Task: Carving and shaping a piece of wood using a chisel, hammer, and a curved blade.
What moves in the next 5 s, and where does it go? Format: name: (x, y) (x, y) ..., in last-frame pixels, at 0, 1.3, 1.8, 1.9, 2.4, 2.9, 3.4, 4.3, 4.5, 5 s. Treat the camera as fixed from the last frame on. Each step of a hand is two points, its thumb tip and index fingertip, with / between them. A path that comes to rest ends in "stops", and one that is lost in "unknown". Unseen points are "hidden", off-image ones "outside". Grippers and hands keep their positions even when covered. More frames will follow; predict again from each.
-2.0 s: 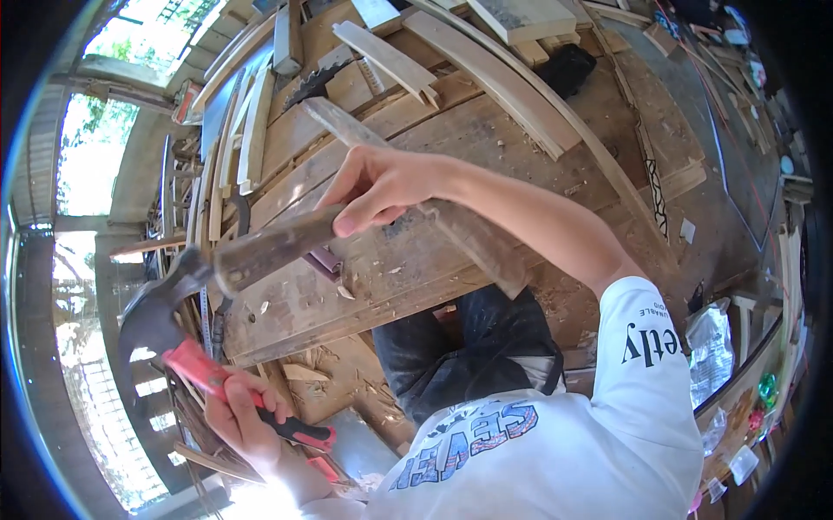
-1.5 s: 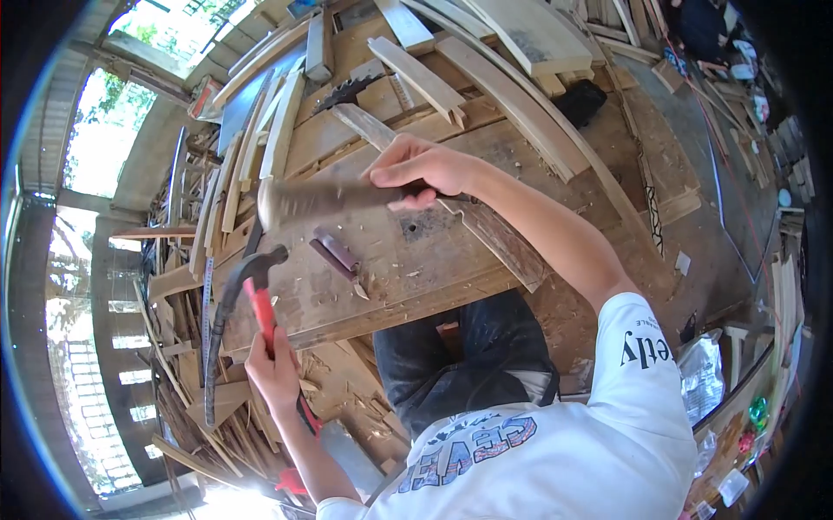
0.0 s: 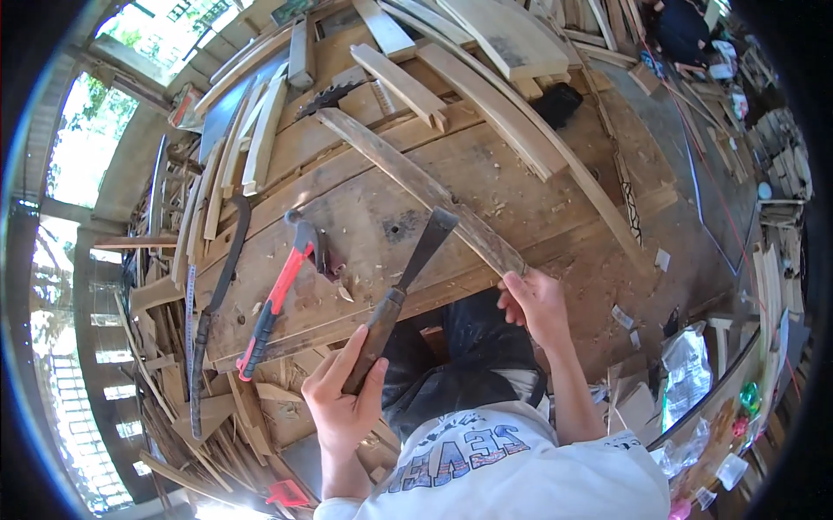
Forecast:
wooden-handled chisel: (394, 299) (376, 291) (363, 343) (363, 337) (338, 344) (319, 318) (310, 287) (360, 254) stops
notched sword-shaped wooden piece: (424, 190) (357, 252) (365, 242) (364, 240) (364, 247) (368, 249) (375, 247) (425, 220) (408, 210) (407, 226)
left hand: (379, 361)/(361, 328) (400, 358)/(379, 322) (363, 411)/(343, 384) (360, 406)/(340, 378) (335, 411)/(317, 382) (291, 383)/(284, 343) (272, 340)/(272, 305) (391, 309)/(358, 280) (440, 339)/(419, 306) (432, 371)/(421, 343)
right hand: (506, 276)/(507, 287) (399, 350)/(399, 353) (437, 337)/(433, 345) (439, 333)/(434, 341) (440, 312)/(439, 333) (446, 308)/(444, 329) (446, 308)/(453, 329) (449, 338)/(444, 344) (443, 379)/(441, 385) (435, 312)/(437, 299)

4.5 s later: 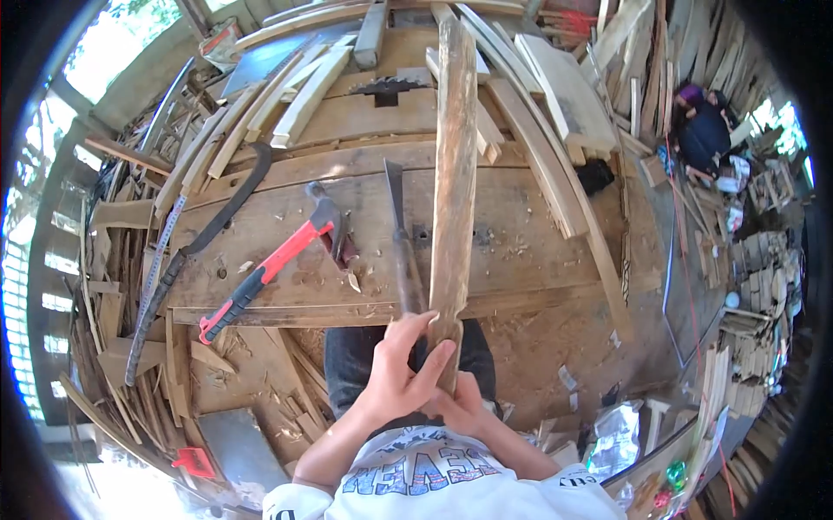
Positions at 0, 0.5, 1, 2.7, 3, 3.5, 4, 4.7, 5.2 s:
wooden-handled chisel: (402, 242) (402, 242) (402, 242) (402, 242) (402, 242) (402, 237) (359, 291) (349, 307) (311, 308)
notched sword-shaped wooden piece: (452, 221) (446, 236) (441, 240) (420, 296) (464, 278) (454, 276) (428, 265) (413, 221) (414, 204)
left hand: (445, 349)/(433, 313) (428, 378)/(423, 349) (428, 377)/(418, 351) (417, 378)/(427, 354) (433, 377)/(423, 339) (434, 309)/(387, 257) (334, 326)/(293, 309) (359, 333)/(350, 316) (328, 404)/(290, 380)
right hand: (433, 389)/(424, 395) (450, 323)/(453, 311) (444, 328)/(442, 328) (438, 326)/(430, 320) (480, 299)/(485, 265) (462, 341)/(495, 295) (425, 332)/(429, 320) (414, 258)/(429, 250) (445, 297)/(453, 272)

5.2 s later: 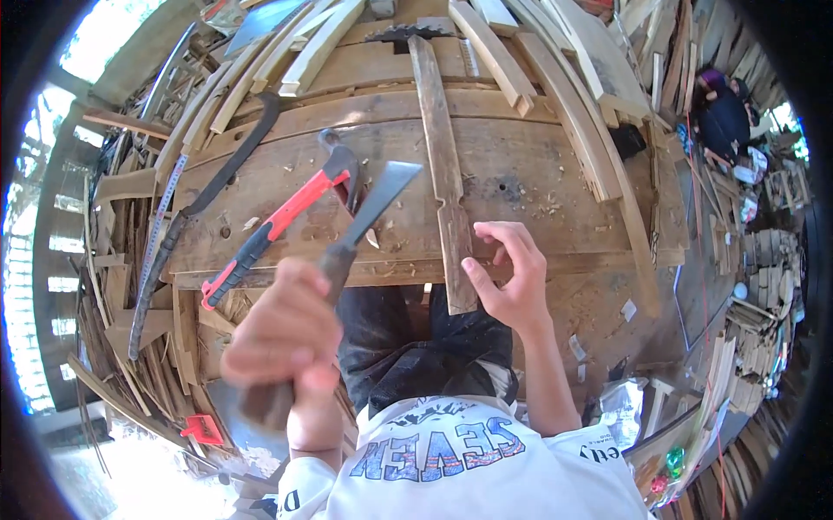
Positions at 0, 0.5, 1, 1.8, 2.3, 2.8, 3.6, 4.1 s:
red and black claw hammer: (284, 214) (284, 214) (284, 214) (284, 214) (275, 235) (237, 290) (315, 428) (328, 410)
wooden-handled chisel: (333, 266) (464, 273) (480, 247) (466, 244) (463, 272) (467, 251) (455, 258) (446, 264)
left hand: (347, 387)/(301, 357) (498, 335)/(488, 344) (496, 343)/(499, 335) (493, 325)/(487, 328) (327, 217)/(295, 183) (257, 282)/(269, 289) (346, 420)/(341, 424) (351, 406)/(348, 406)
right hand: (472, 257)/(482, 231) (429, 286)/(442, 247) (415, 287)/(435, 270) (398, 270)/(427, 263) (420, 253)/(458, 263) (405, 235)/(436, 241) (399, 239)/(427, 241) (393, 254)/(420, 251)

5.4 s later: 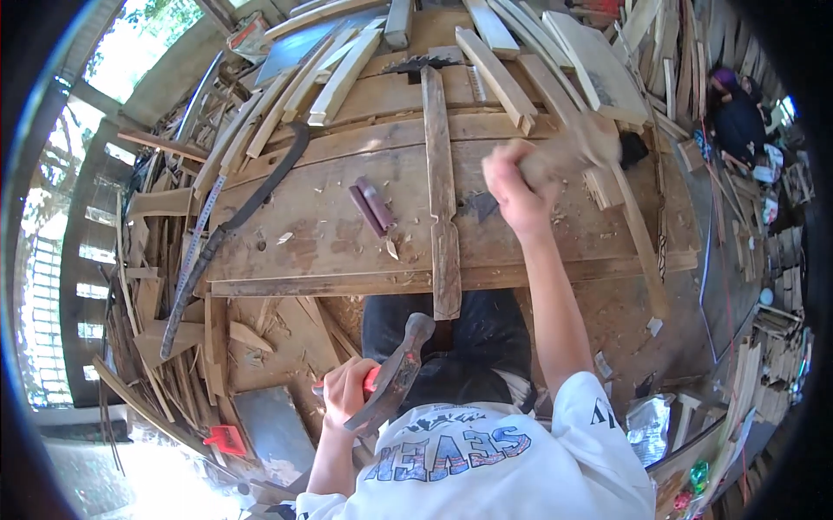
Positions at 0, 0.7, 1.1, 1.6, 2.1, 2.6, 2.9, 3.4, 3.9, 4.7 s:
red and black claw hammer: (367, 380) (342, 363) (361, 345) (382, 331) (356, 349) (371, 355) (382, 357) (383, 351) stops
wooden-handled chisel: (536, 169) (396, 150) (417, 128) (458, 154) (479, 193) (437, 191) (384, 193) (374, 183) (400, 135) (321, 111)
notched sword-shaped wooden piece: (441, 192) (441, 192) (441, 192) (441, 192) (441, 192) (420, 164) (387, 162) (389, 161) (377, 176) (382, 175)
curled maroon sandpaper: (372, 207) (372, 207) (372, 207) (372, 207) (372, 207) (372, 207) (326, 176) (333, 154) stops
left hand: (376, 381)/(375, 368) (351, 369)/(351, 356) (374, 353)/(368, 342) (420, 341)/(392, 326) (387, 356)/(364, 334) (386, 358)/(372, 340) (393, 362)/(384, 361) (396, 355)/(387, 360) (397, 352)/(391, 358) (399, 350)/(397, 358)
right hand: (490, 163)/(502, 178) (405, 162)/(388, 169) (433, 141)/(413, 159) (437, 175)/(456, 185) (466, 209)/(443, 186) (402, 219)/(398, 189) (357, 216)/(370, 196) (340, 199)/(360, 180) (352, 128)/(372, 142) (313, 59)/(306, 81)

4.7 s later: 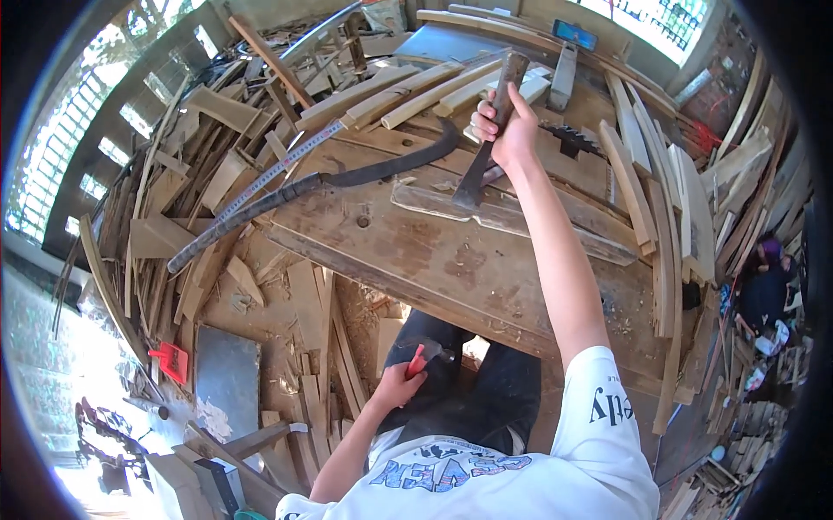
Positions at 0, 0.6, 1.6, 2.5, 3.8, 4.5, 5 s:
red and black claw hammer: (413, 368) (415, 363) (411, 366) (99, 300) (228, 127) (181, 177) (178, 179)
wooden-handled chisel: (492, 133) (511, 180) (422, 143) (440, 144) (422, 149) (419, 150) (429, 145)
notched sword-shaped wooden piece: (512, 221) (531, 240) stops
left hand: (425, 375)/(417, 380) (426, 370)/(420, 380) (423, 374)/(417, 382) (66, 262)/(128, 255) (302, 48)/(285, 86) (261, 71)/(257, 103) (257, 44)/(246, 112)
right hand: (513, 83)/(495, 97) (535, 136)/(509, 146) (427, 135)/(397, 127) (410, 137)/(423, 143) (394, 142)/(407, 141) (396, 146)/(404, 140) (404, 141)/(414, 141)

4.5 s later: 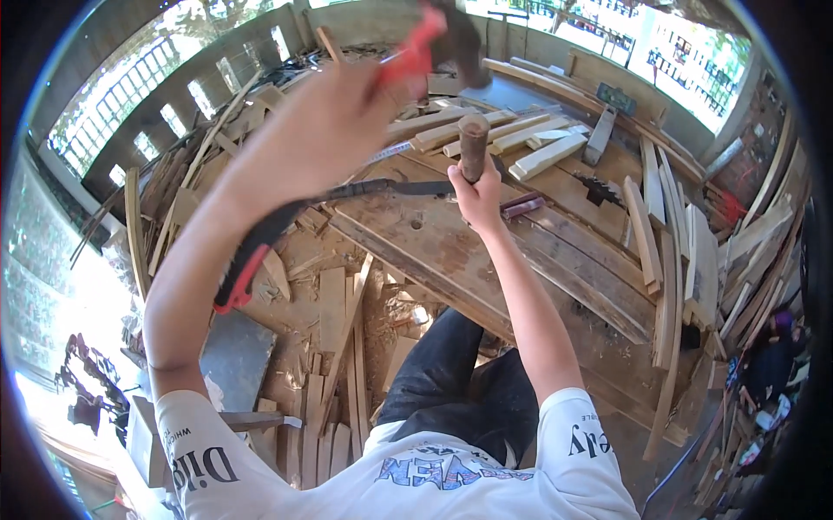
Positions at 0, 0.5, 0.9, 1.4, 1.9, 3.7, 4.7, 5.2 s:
red and black claw hammer: (332, 123) (324, 126) (331, 221) (370, 325) (382, 363) (372, 347) (317, 51) (305, 131)
wooden-handled chisel: (472, 172) (480, 170) (581, 180) (540, 267) (544, 174) (491, 171) (473, 172) (475, 175)
notched sword-shaped wooden piece: (553, 270) (553, 270) (553, 270) (564, 288) (558, 282) stops
left hand: (412, 81)/(391, 99) (407, 64)/(380, 102) (350, 221)/(350, 238) (380, 328)/(376, 338) (394, 364)/(382, 369) (377, 347)/(375, 347) outside (419, 21)/(394, 44)
right hand: (455, 165)/(462, 161) (461, 164)/(469, 165) (556, 162)/(562, 172) (503, 256)/(523, 252) (553, 159)/(531, 169) (481, 162)/(474, 173) (459, 169)/(460, 170) (463, 171)/(462, 174)

